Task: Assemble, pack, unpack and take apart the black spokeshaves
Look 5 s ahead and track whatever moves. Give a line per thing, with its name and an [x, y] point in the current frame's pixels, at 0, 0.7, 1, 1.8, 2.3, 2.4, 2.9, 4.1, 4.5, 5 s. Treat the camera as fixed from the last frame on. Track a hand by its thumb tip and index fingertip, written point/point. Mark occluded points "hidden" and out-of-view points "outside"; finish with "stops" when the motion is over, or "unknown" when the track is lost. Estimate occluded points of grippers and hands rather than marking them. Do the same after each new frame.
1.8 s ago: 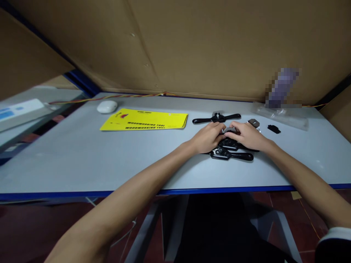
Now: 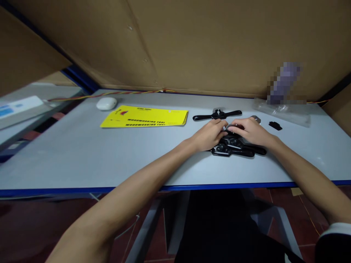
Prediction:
black spokeshave: [233, 143] [233, 143] [233, 143] [233, 143] [233, 143] [233, 143] [229, 143] [223, 141] stops
black spokeshave: [230, 131] [231, 130] [231, 131] [231, 131] [230, 131] [230, 131] [230, 131] [226, 130] [223, 131] [223, 131]
small silver screw: [227, 128] [238, 122] [260, 123] hidden hidden hidden hidden hidden hidden hidden
black cap plate: [231, 128] [231, 128] [231, 128] [240, 116] [256, 116] [255, 116] [265, 110] [273, 123] stops
left hand: [224, 131]/[226, 131] [224, 130]/[223, 132] [224, 129]/[223, 133] [226, 126]/[229, 122] [236, 158]/[243, 144] [236, 157]/[243, 144] [235, 150]/[236, 143] [233, 145]/[228, 140] stops
right hand: [228, 128]/[231, 131] [238, 121]/[238, 125] [259, 117]/[263, 123] [241, 118]/[240, 118] [254, 118]/[254, 114] [254, 117]/[256, 116] [266, 109]/[263, 106] [273, 126]/[271, 122] stops

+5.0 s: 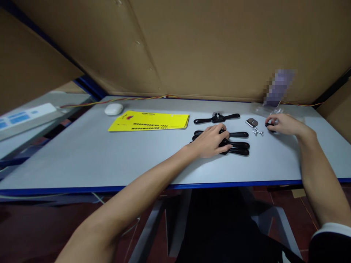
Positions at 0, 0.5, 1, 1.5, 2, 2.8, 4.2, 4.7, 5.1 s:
black spokeshave: [218, 118] [218, 118] [218, 118] [218, 118] [219, 122] [220, 127] stops
small silver screw: [218, 115] [218, 115] [218, 115] [218, 115] [218, 115] [218, 115] [224, 123] stops
left hand: [231, 146]/[227, 141] [231, 146]/[227, 141] [232, 144]/[230, 137] [217, 124]/[217, 118] [216, 129]/[215, 126] [216, 130]/[217, 128] [219, 131]/[220, 123] stops
right hand: [269, 128]/[266, 126] [264, 126]/[259, 123] [264, 124]/[260, 120] [264, 117]/[258, 117] [234, 134]/[230, 137] [221, 128]/[226, 129] [224, 126]/[224, 123] [224, 126]/[226, 125] [222, 124]/[226, 125]

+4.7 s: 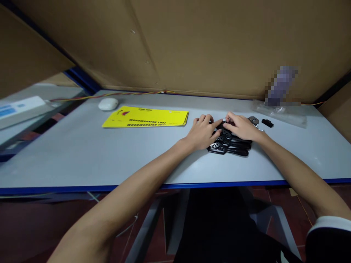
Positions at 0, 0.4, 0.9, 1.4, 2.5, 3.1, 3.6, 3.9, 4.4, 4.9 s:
small silver screw: [225, 121] [224, 120] [225, 120] [225, 121] [225, 122] [226, 120] [226, 120] [232, 113] [258, 125] hidden
right hand: [224, 124]/[226, 123] [222, 121]/[226, 123] [224, 121]/[228, 123] [224, 120]/[228, 124] [225, 124]/[226, 124] [228, 118]/[226, 120] [224, 122]/[223, 124] [233, 111]/[230, 116] [258, 121]/[265, 128] [228, 126]/[219, 119]

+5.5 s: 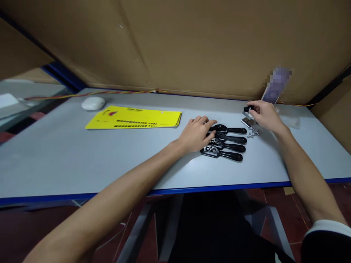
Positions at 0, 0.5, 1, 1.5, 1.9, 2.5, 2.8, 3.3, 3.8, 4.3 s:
black spokeshave: [212, 152] [212, 152] [212, 152] [210, 149] [210, 148] [209, 146] [208, 143] stops
black spokeshave: [217, 144] [217, 144] [217, 144] [215, 142] [214, 141] [213, 140] [211, 136] stops
black spokeshave: [219, 137] [219, 137] [219, 137] [218, 135] [218, 135] [217, 134] [215, 131] [212, 129] stops
black spokeshave: [220, 129] [220, 128] [220, 128] [219, 128] [219, 127] [218, 127] [216, 125] [213, 123] stops
black cap plate: [248, 109] [251, 115] [259, 114] [261, 122] [260, 121] [260, 122] [261, 122] hidden hidden hidden
left hand: [214, 131]/[215, 122] [214, 131]/[215, 125] [217, 130]/[216, 125] [228, 151]/[231, 135] [228, 150]/[229, 134] [227, 146]/[228, 132] [226, 142]/[225, 129] [224, 138]/[222, 126] stops
right hand: [248, 111]/[242, 105] [249, 118]/[248, 115] [259, 114]/[255, 114] [260, 121]/[259, 121] [258, 125]/[256, 121] [259, 123]/[257, 118] [259, 122]/[258, 118] [247, 119]/[248, 114] [246, 121]/[244, 115] [242, 116]/[244, 115]

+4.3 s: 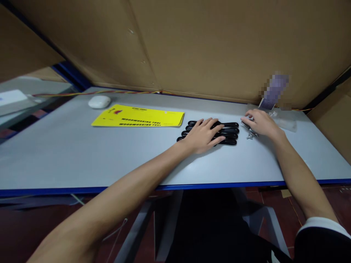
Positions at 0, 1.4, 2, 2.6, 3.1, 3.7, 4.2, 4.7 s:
black spokeshave: [207, 142] [213, 144] [216, 143] stops
black cap plate: hidden [260, 125] [260, 125] [260, 125] [260, 125] [261, 126] [260, 135] [259, 135]
grey slotted steel blade: [248, 120] [220, 136] [217, 141] stops
left hand: [223, 137]/[223, 127] [207, 120]/[214, 119] [208, 122]/[215, 125] [202, 132]/[203, 138] [210, 144]/[214, 142] [212, 142]/[215, 142] stops
right hand: [242, 119]/[244, 118] [221, 140]/[212, 133] [237, 125]/[234, 127] [252, 141]/[250, 143] [255, 131]/[253, 127] [260, 129]/[257, 125] [260, 129]/[259, 126] [259, 139]/[261, 137]

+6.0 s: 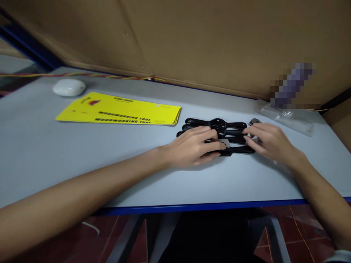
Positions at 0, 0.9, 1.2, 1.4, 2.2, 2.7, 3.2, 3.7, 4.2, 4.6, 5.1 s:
small silver screw: hidden hidden [248, 131] [250, 133] [226, 149] [223, 151] [223, 149] [221, 149] [223, 150] [230, 144] [228, 147]
left hand: [218, 152]/[224, 148] [221, 148]/[223, 139] [220, 148]/[224, 139] [220, 148]/[224, 139] [220, 147]/[224, 141] [218, 150]/[224, 140] [218, 150]/[224, 139] [218, 149]/[220, 144] [219, 148]/[223, 142] stops
right hand: [246, 136]/[242, 137] [250, 134]/[245, 135] [251, 133]/[246, 133] [252, 134]/[249, 136] [228, 148]/[228, 151] [226, 149]/[228, 156] [224, 152]/[227, 157] [224, 152]/[219, 147] [226, 150]/[224, 153] [232, 146]/[229, 147] [230, 148]/[227, 150]

